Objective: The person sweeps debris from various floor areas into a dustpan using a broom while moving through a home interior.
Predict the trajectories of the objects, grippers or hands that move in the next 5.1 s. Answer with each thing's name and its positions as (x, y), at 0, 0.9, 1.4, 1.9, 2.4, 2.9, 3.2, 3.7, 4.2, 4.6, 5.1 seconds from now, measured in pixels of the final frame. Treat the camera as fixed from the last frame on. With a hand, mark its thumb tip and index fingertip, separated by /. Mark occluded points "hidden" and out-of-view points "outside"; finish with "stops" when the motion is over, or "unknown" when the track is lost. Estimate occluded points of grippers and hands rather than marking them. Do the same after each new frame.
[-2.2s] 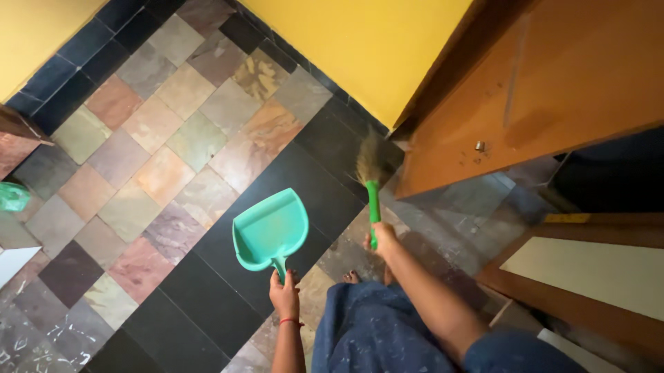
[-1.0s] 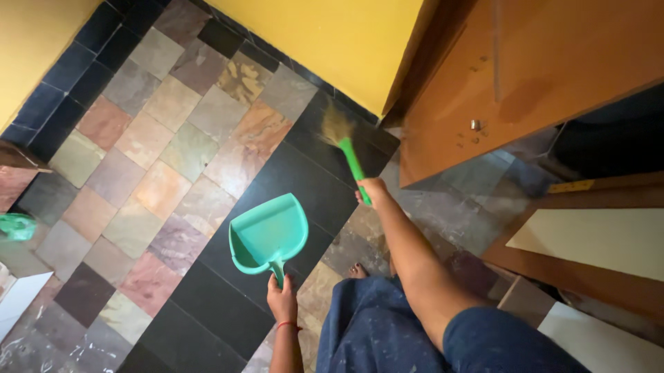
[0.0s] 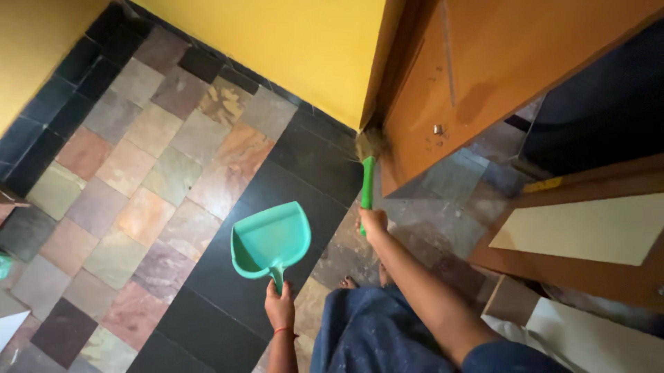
teal plastic dustpan: (271, 240) (272, 239) (294, 249) (359, 271) (459, 236) (547, 145) (539, 105) (497, 111) (461, 106) (453, 109) (432, 102)
grass broom with green handle: (368, 168) (365, 219) (438, 256) (453, 302) (469, 283) (487, 211) (474, 238) (453, 186) (467, 157) (481, 163) (491, 219)
brown wooden door with cream panels: (482, 78) (482, 78) (482, 78) (482, 78) (482, 78) (474, 45) (452, 6) (387, 0) (341, 8) (330, 6) outside
left hand: (286, 280)/(279, 275) (285, 281)/(273, 275) (300, 293)/(289, 286) (346, 317)/(332, 305) (416, 261)/(414, 247) (488, 179)/(488, 162) (501, 154)/(489, 142) (459, 155)/(448, 145) (426, 154)/(417, 141) (416, 153)/(407, 139) (400, 149)/(390, 132)
right hand: (358, 205)/(360, 210) (370, 282)/(379, 285) (470, 293)/(473, 297) (508, 345)/(516, 341) (515, 324)/(513, 317) (529, 281)/(531, 269) (532, 265)/(529, 261) (497, 211)/(495, 213) (488, 187)/(489, 187) (512, 205)/(515, 203) (548, 233)/(549, 234)

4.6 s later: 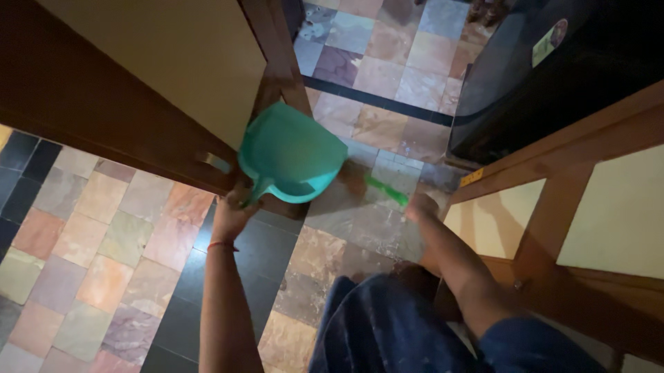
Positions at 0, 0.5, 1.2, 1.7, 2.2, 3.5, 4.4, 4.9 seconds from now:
teal plastic dustpan: (292, 154) (275, 150) (283, 145) (291, 126) (296, 121) (353, 91) (350, 54) (342, 67)
grass broom with green handle: (371, 181) (387, 233) (380, 238) (366, 300) (346, 215) (419, 165) (401, 181) (412, 112)
brown wooden door with cream panels: (145, 93) (140, 78) (144, 64) (172, 74) (184, 87) (195, 100) stops
left hand: (262, 204)/(255, 190) (253, 200)/(243, 185) (258, 194)/(253, 183) (265, 173)/(262, 163) (271, 167)/(270, 162) (332, 127)/(323, 125) (334, 88)/(323, 89) (333, 105)/(320, 108)
right hand: (404, 216)/(410, 213) (436, 238)/(439, 238) (420, 271)/(426, 270) (343, 361)/(350, 358) (304, 250)/(308, 250) (406, 228)/(413, 226) (359, 205)/(364, 200) (408, 187)/(412, 179)

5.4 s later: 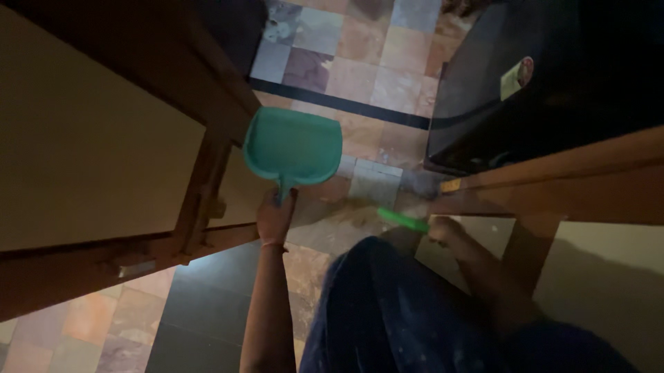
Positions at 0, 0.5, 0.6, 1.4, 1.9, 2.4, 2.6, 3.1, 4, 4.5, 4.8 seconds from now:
teal plastic dustpan: (293, 147) (297, 133) (298, 120) (289, 49) (271, 27) (241, 2) outside (238, 3) outside (252, 30) (259, 39)
grass broom with green handle: (382, 213) (348, 188) (355, 194) (395, 136) (338, 134) (305, 85) (304, 77) (294, 55) (292, 41) (314, 10) (312, 60)
left hand: (294, 189)/(282, 190) (299, 174)/(284, 176) (297, 162)/(284, 164) (283, 97)/(272, 97) (272, 78)/(260, 77) (256, 51)/(248, 57) (251, 42)/(243, 48) (255, 43)/(247, 52) (249, 31)/(238, 39) (261, 60)/(254, 70) (272, 71)/(262, 79)
right hand: (423, 233)/(428, 220) (399, 220)/(399, 211) (396, 218)/(401, 213) (444, 159)/(448, 155) (386, 151)/(389, 151) (357, 111)/(361, 109) (336, 95)/(340, 94) (330, 83)/(336, 80) (315, 65)/(323, 61) (341, 49)/(348, 51) (364, 70)/(367, 74)

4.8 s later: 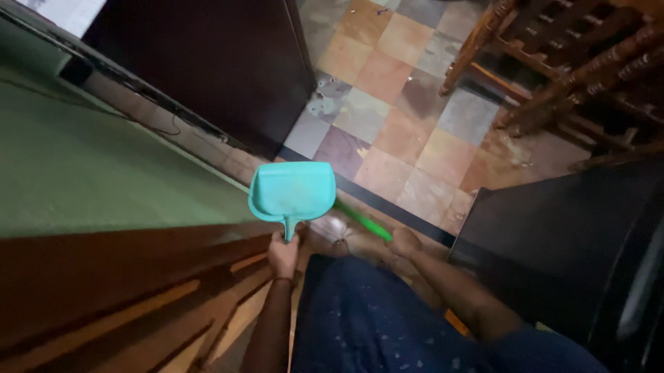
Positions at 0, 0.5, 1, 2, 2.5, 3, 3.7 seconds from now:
teal plastic dustpan: (293, 192) (302, 210) (306, 201) (333, 145) (342, 135) (353, 131) (369, 134)
grass broom with green handle: (342, 207) (385, 174) (425, 191) (416, 214) (437, 217) (400, 302) (429, 258)
left hand: (297, 232)/(285, 233) (308, 251)/(299, 250) (312, 244)/(303, 242) (325, 183)/(313, 178) (329, 173)/(321, 168) (339, 168)/(330, 163) (351, 170)/(343, 166)
right hand: (392, 237)/(396, 238) (421, 231)/(425, 230) (461, 225)/(470, 226) (473, 280)/(479, 286) (449, 326)/(464, 320) (385, 313)/(381, 319) (389, 266)/(390, 266)

